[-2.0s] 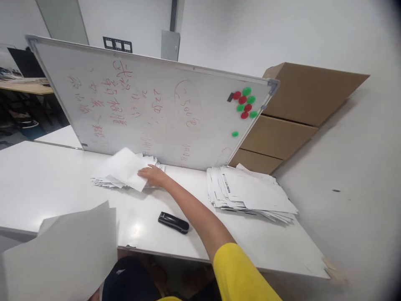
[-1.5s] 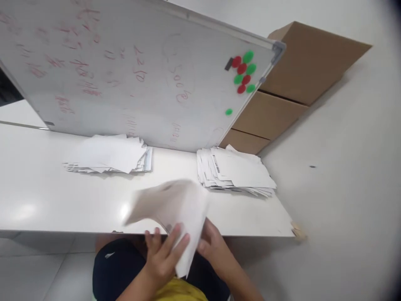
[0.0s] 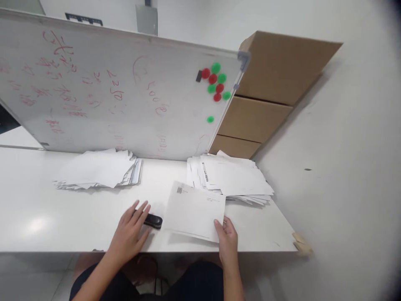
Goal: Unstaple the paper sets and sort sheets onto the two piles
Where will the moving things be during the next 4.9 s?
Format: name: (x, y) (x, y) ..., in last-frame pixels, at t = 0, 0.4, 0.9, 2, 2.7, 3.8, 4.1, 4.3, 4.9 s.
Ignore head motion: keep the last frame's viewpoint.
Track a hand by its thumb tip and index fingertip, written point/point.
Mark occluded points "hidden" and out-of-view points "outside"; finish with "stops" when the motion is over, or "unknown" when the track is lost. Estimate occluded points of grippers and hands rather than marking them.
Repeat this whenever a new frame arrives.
black stapler: (148, 219) (151, 212) (152, 211) (149, 212) (134, 223) stops
paper set with QR code: (195, 212) (194, 227) (193, 224) (187, 233) (227, 181) (229, 178) stops
white paper set: (97, 168) (97, 168) (97, 168) (97, 168) (97, 168) (106, 175) (104, 176) stops
left hand: (148, 227)/(151, 209) (151, 215)/(147, 211) (152, 215)/(150, 210) (161, 224)/(170, 210) (114, 212)/(113, 195) (108, 197)/(120, 183) (109, 200)/(122, 186) (117, 199)/(123, 186) (112, 199)/(127, 190)
right hand: (214, 220)/(215, 217) (214, 233)/(215, 231) (216, 230)/(218, 228) (211, 232)/(213, 225) (251, 188)/(250, 185) (239, 213)/(240, 207) (238, 214)/(238, 208) (238, 215)/(238, 209) (233, 216)/(233, 209)

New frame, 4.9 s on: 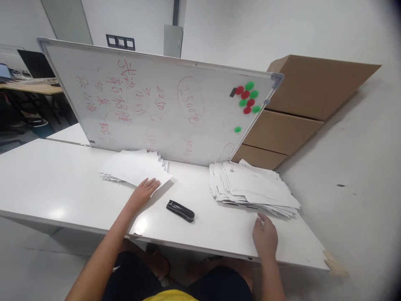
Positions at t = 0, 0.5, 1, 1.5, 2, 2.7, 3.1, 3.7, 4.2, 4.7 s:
black stapler: (180, 211) (180, 211) (180, 211) (180, 211) (180, 211) (180, 211) (180, 211) (180, 211) (194, 206) (187, 205)
white paper set: (139, 170) (196, 222) (191, 226) (207, 237) (204, 231) (213, 219) (234, 232) (227, 228) (218, 232) (216, 236)
left hand: (149, 190)/(161, 184) (180, 211)/(179, 204) (178, 214)/(175, 207) (153, 187)/(155, 178) (147, 180)/(149, 177) (225, 257)/(234, 245) (204, 223)/(187, 200) (201, 225)/(200, 216) (188, 213)/(192, 201) (185, 209)/(183, 204)
right hand: (260, 220)/(258, 214) (218, 234)/(211, 219) (213, 240)/(206, 224) (228, 234)/(227, 225) (227, 232)/(223, 225) (241, 238)/(234, 232) (255, 239)/(252, 235) (252, 237)/(252, 234) (246, 239)/(243, 233) (239, 243)/(237, 237)

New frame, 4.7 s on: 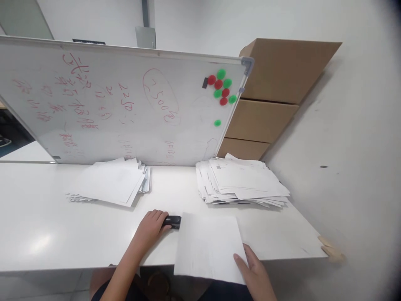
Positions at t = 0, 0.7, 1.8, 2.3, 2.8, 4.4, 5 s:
white paper set: (210, 247) (206, 243) (207, 235) (209, 240) hidden (245, 180) (245, 180)
white paper set with faint print: hidden hidden hidden hidden hidden (173, 233) (194, 226)
left hand: (170, 224)/(168, 218) (176, 224)/(180, 209) (183, 225)/(185, 212) (179, 227)/(186, 218) (180, 226)/(185, 217) (152, 224)/(152, 220) (153, 230)/(151, 227)
right hand: (234, 253)/(232, 244) (229, 248)/(226, 239) (227, 237)/(224, 227) (232, 238)/(228, 229) unknown

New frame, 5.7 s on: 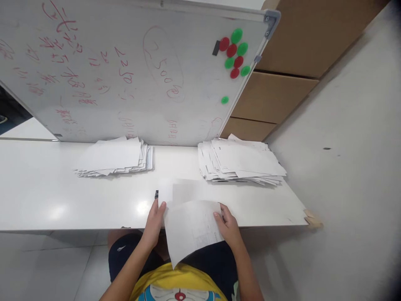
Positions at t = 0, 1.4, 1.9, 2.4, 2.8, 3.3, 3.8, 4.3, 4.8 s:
white paper set with faint print: (193, 226) (181, 200) (171, 218) (160, 236) (168, 219) (96, 247) (124, 212) (172, 216) (203, 215)
single white sheet: hidden hidden hidden hidden hidden (155, 168) (128, 154) stops
left hand: (166, 202)/(165, 197) (140, 235)/(132, 247) unknown
right hand: (214, 214)/(214, 204) (223, 183)/(223, 179) (145, 146)/(146, 142) (192, 220)/(185, 193) (187, 217)/(189, 204) (172, 169)/(168, 161) (162, 205)/(154, 193) (200, 219)/(200, 202) (226, 217)/(220, 212)

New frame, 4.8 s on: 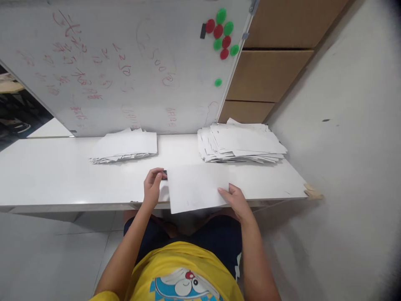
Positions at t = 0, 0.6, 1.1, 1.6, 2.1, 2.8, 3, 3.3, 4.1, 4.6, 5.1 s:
black stapler: (165, 175) (175, 170) (175, 169) (175, 170) (175, 170) (176, 170) (176, 169) (175, 169) (175, 171) stops
white paper set with faint print: (199, 187) (208, 177) (204, 164) (196, 161) (191, 169) (192, 167) (192, 166) (191, 164) (182, 159) (185, 157) (215, 120)
left hand: (160, 174)/(164, 171) (177, 176)/(178, 170) (178, 175)/(179, 168) (179, 176)/(180, 167) (178, 175)/(178, 165) (177, 175)/(181, 167) (177, 174)/(180, 166) (177, 173)/(180, 166) (177, 174)/(181, 168) (174, 173)/(182, 168) (174, 173)/(178, 166)
right hand: (219, 187)/(215, 185) (230, 199)/(229, 197) (233, 193)/(233, 193) (230, 191)/(230, 192) (225, 196)/(225, 196) (227, 195)/(227, 195) (225, 194)/(225, 193) (226, 193)/(226, 192) (226, 189)/(227, 189) (223, 186)/(223, 185) (254, 144)/(254, 141)

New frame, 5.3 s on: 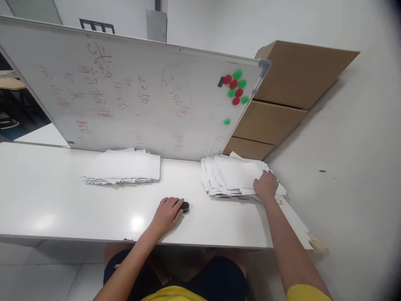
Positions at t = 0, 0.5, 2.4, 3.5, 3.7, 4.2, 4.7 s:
white paper set with faint print: (244, 175) (257, 178) stops
white paper set: hidden hidden (126, 170) (165, 224) (161, 225) (169, 241) (186, 225)
curled white sheet: hidden hidden hidden (232, 176) (195, 159) hidden hidden
left hand: (181, 209)/(186, 200) (144, 180)/(142, 171) (126, 187)/(126, 182) (156, 236)/(153, 223) (158, 236)/(154, 226) (160, 257)/(159, 243) (181, 239)/(178, 233)
right hand: (258, 176)/(263, 169) (234, 237)/(238, 223) (230, 233)/(225, 224) (234, 193)/(235, 189) (206, 175)/(203, 171) (266, 183)/(285, 178) (218, 222)/(216, 213)

